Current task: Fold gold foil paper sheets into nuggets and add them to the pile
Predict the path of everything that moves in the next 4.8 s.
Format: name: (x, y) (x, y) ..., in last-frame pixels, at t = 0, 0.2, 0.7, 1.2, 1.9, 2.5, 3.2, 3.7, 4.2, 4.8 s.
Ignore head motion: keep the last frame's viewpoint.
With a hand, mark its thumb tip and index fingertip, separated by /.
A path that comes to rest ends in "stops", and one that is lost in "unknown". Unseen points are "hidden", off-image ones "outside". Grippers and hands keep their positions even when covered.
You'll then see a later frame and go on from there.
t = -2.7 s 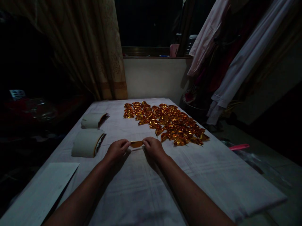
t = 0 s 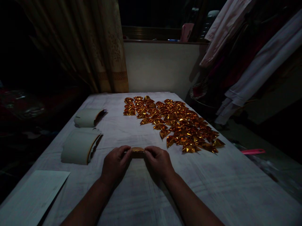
folded gold foil nugget: (137, 151) (138, 150) (137, 150) (138, 150) (137, 152) (137, 152) (145, 126) stops
right hand: (146, 152)/(142, 152) (146, 152)/(142, 149) (145, 151)/(141, 149) (147, 151)/(143, 150) (146, 151)/(142, 153) (146, 151)/(143, 153) (153, 125)/(154, 129) (150, 122)/(151, 125) (152, 122)/(153, 125) (148, 122)/(145, 120)

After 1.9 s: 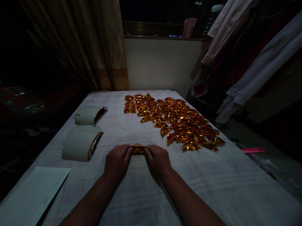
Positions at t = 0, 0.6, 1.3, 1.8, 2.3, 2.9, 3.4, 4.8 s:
folded gold foil nugget: (138, 149) (138, 149) (145, 124) stops
right hand: (146, 149)/(142, 150) (146, 149)/(143, 151) (153, 123)/(154, 127) (150, 120)/(151, 123) (153, 120)/(153, 123) (149, 120)/(145, 118) (145, 123)/(142, 119) (147, 156)/(144, 156)

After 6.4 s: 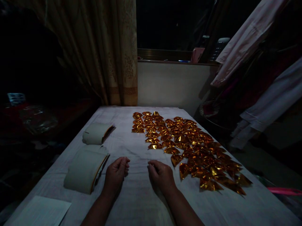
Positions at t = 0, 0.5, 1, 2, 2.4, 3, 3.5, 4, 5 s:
left hand: (127, 158)/(128, 163) (128, 158)/(129, 163) (128, 157)/(129, 163) (128, 158)/(129, 164) (129, 158)/(130, 164) (119, 159)/(118, 157) (98, 171)/(92, 163) (98, 170)/(95, 162) (108, 155)/(109, 157)

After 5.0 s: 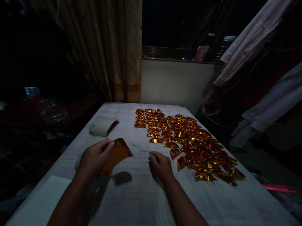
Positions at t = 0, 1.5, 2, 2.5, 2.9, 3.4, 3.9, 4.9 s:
gold foil paper sheet: (116, 154) (136, 159) (134, 168) (136, 167) (138, 168) (140, 168) stops
left hand: (114, 144)/(114, 146) (125, 145)/(129, 147) (133, 158)/(133, 159) (136, 163)/(137, 162) (135, 161)/(135, 162) (137, 161)/(137, 158) (138, 162)/(138, 158) (137, 159)/(135, 162)

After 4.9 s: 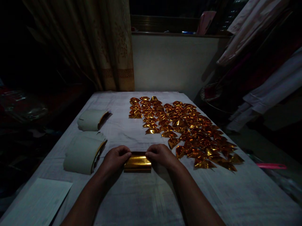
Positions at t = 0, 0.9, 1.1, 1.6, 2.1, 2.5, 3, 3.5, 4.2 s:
left hand: (132, 154)/(130, 156) (131, 151)/(129, 155) (131, 151)/(129, 157) (130, 152)/(129, 157) (128, 152)/(125, 158) (132, 151)/(135, 152) (141, 160)/(146, 160) (142, 162)/(147, 161) (138, 165)/(145, 159)

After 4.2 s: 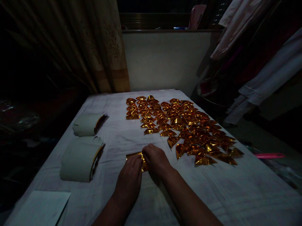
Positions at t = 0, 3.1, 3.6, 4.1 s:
right hand: (145, 154)/(143, 155) (149, 165)/(148, 160) stops

